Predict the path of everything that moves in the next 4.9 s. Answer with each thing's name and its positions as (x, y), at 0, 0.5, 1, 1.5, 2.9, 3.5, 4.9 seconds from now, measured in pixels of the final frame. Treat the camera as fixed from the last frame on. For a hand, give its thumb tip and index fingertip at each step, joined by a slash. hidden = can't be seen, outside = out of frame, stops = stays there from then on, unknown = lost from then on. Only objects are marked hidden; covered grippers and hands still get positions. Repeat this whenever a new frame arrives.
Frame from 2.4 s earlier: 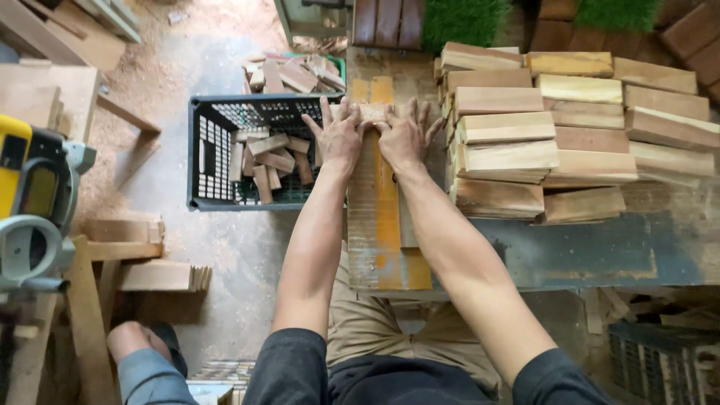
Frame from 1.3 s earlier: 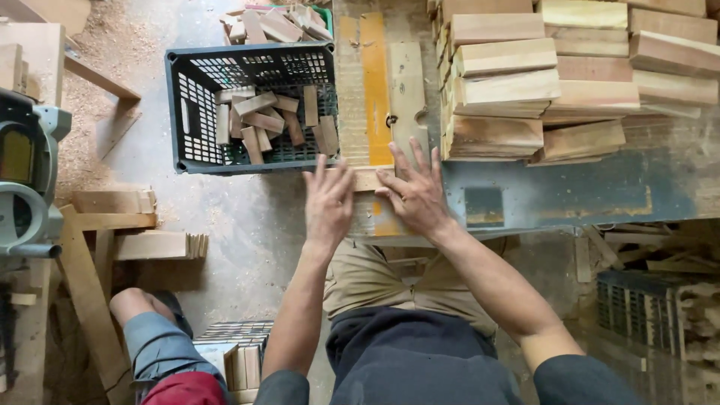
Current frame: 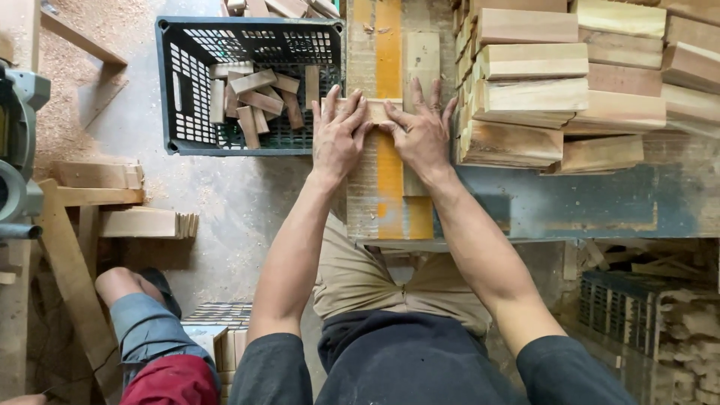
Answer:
pale wooden slat: (369, 111) (372, 75) (371, 38) (355, 94) hidden hidden hidden
tan wooden slat: (602, 153) (602, 153) (602, 153) (602, 153) (602, 153) (631, 159) (374, 161)
left hand: (374, 124)/(366, 98) (373, 89)/(366, 63) (367, 51)/(362, 27) (308, 96)/(308, 67) (592, 176)/(598, 151) (613, 170)/(638, 166) (372, 176)/(364, 157)
right hand: (381, 125)/(384, 105) (381, 86)/(384, 65) (381, 55)/(381, 30) (398, 94)/(410, 61) (714, 153)/outside (657, 187)/(692, 167) (391, 177)/(396, 155)

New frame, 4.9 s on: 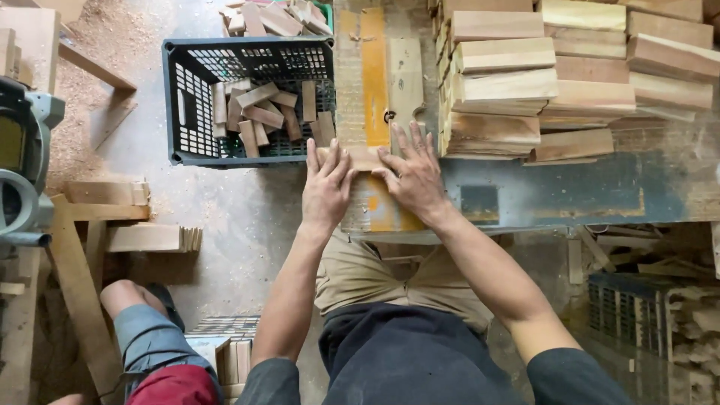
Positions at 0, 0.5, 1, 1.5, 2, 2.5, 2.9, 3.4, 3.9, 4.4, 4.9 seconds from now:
tan wooden slat: (360, 159) (358, 122) (358, 102) (361, 46) (350, 76) (355, 171) (360, 157) (360, 116) (361, 79) (357, 63) (335, 110)
left hand: (357, 171)/(349, 153) (358, 132)/(348, 113) (356, 111)/(347, 92) (342, 52)/(346, 36) (361, 82)/(335, 53) (331, 173)/(313, 154) (361, 168)/(352, 149) (360, 126)/(351, 107) (361, 89)/(351, 71) (345, 65)/(342, 57) (271, 117)/(281, 97)
right hand: (374, 171)/(378, 150) (372, 135)/(377, 112) (369, 108)/(373, 90) (369, 52)/(376, 31) (350, 128)/(376, 81) (375, 185)/(375, 164) (377, 168)/(376, 151) (374, 125)/(375, 109) (371, 85)/(373, 68) (377, 74)/(370, 50) (380, 107)/(382, 76)

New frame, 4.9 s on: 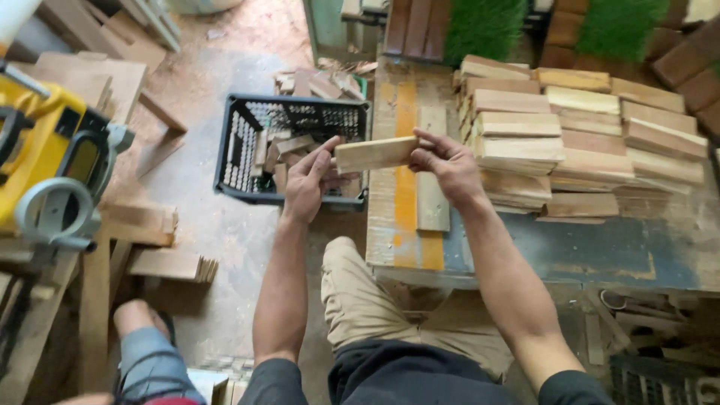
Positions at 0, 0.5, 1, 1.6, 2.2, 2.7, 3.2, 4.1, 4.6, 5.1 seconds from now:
tan wooden slat: (376, 154) (293, 118) hidden hidden hidden (279, 186) stops
light brown wooden slat: (582, 205) (582, 205) (582, 205) (589, 198) (548, 202) (399, 211) (388, 199) (388, 159) (396, 124) (403, 126)
left hand: (325, 154)/(334, 139) (265, 147)/(238, 148) (410, 190)/(400, 175) (562, 212)/(581, 192) (526, 210)/(528, 182) (379, 205)/(376, 198) (367, 188)/(356, 176) (394, 166)/(390, 153) (387, 128)/(390, 123) (405, 138)/(402, 124)
right hand: (415, 154)/(418, 130) (360, 131)/(366, 98) (532, 196)/(537, 177) (609, 219)/(629, 197) (577, 219)/(602, 206) (424, 212)/(427, 196) (399, 207)/(405, 195) (401, 167)/(405, 152) (400, 128)/(405, 115) (410, 157)/(416, 129)

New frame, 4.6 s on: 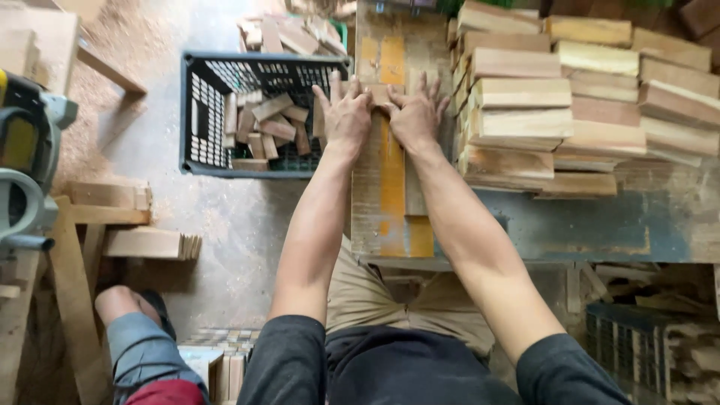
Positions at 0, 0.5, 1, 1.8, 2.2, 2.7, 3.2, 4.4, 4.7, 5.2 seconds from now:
light brown wooden slat: (377, 96) (382, 96) (359, 187) (373, 156) (377, 139) (380, 98) (369, 109) (255, 128) stops
left hand: (367, 102)/(370, 95) (387, 117)/(383, 100) (354, 200)/(327, 175) (385, 168)/(380, 152) (385, 151)/(380, 133) (384, 106)/(380, 90) (362, 107)/(357, 99) (305, 160)/(284, 149) (522, 224)/(530, 211) (584, 233)/(573, 195)
right hand: (381, 104)/(387, 88) (392, 142)/(400, 108) (386, 210)/(386, 187) (389, 169)/(393, 151) (389, 152)/(392, 132) (390, 104)/(394, 85) (393, 113)/(383, 97) (481, 189)/(481, 170) (633, 207)/(647, 191) (604, 208)/(629, 186)

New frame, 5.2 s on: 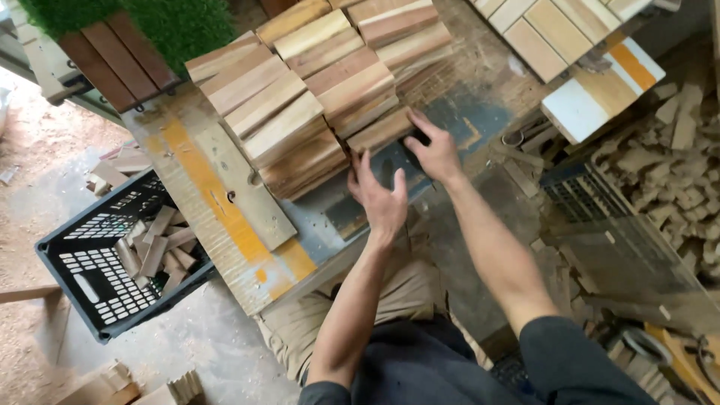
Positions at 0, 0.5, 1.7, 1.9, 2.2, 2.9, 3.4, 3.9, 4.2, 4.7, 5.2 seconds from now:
cream wooden slat: (380, 132) (357, 183) (228, 236) (221, 221) (216, 211) (193, 170) (204, 237) (248, 251) (249, 236) (233, 208) (219, 176)
left hand: (400, 172)/(367, 151) (341, 215)/(314, 205) (218, 250)/(204, 240) (211, 235)/(196, 225) (207, 222)/(191, 213) (190, 191)/(165, 176) (184, 252)/(166, 254) (225, 272)/(214, 260) (233, 254)/(219, 242) (217, 221)/(202, 210) (198, 191)/(189, 181)
right hand: (407, 139)/(409, 111) (386, 186)/(391, 173) (229, 243)/(227, 225) (222, 228)/(222, 210) (217, 218)/(213, 198) (196, 179)/(190, 153) (210, 268)/(186, 238) (243, 264)/(238, 248) (234, 250)/(230, 235) (217, 219)/(216, 201) (199, 185)/(195, 175)

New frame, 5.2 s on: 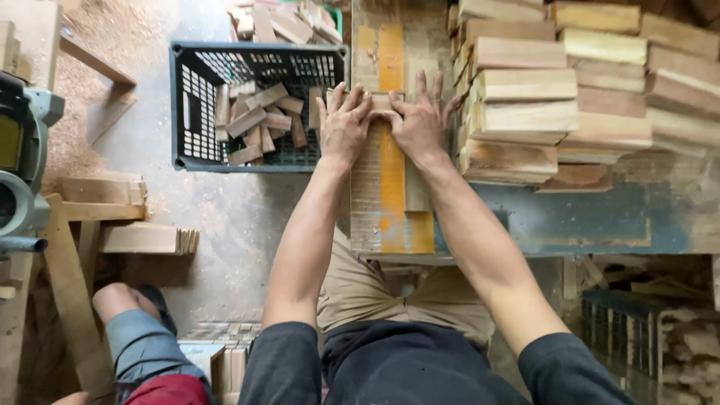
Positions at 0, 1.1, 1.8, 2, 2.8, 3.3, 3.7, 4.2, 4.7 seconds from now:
cream wooden slat: (375, 105) (388, 95) (305, 72) (251, 59) (269, 113) stops
reddish wooden slat: (576, 177) (576, 177) (576, 177) (576, 177) (583, 180) (599, 200) (462, 208) (367, 190) (369, 147)
left hand: (376, 114)/(372, 97) (374, 151)/(377, 134) (286, 132)/(282, 116) (274, 120)/(230, 92) (582, 246)/(572, 194) (593, 232)/(588, 208) (431, 217)/(417, 195) (369, 205)/(347, 189) (379, 160)/(367, 144)
right hand: (386, 110)/(386, 98) (440, 118)/(457, 91) (401, 127)/(401, 109) (409, 143)/(408, 126) (615, 204)/(637, 185) (623, 225)/(646, 218) (495, 237)/(505, 232) (383, 209)/(393, 182) (380, 162)/(392, 140)

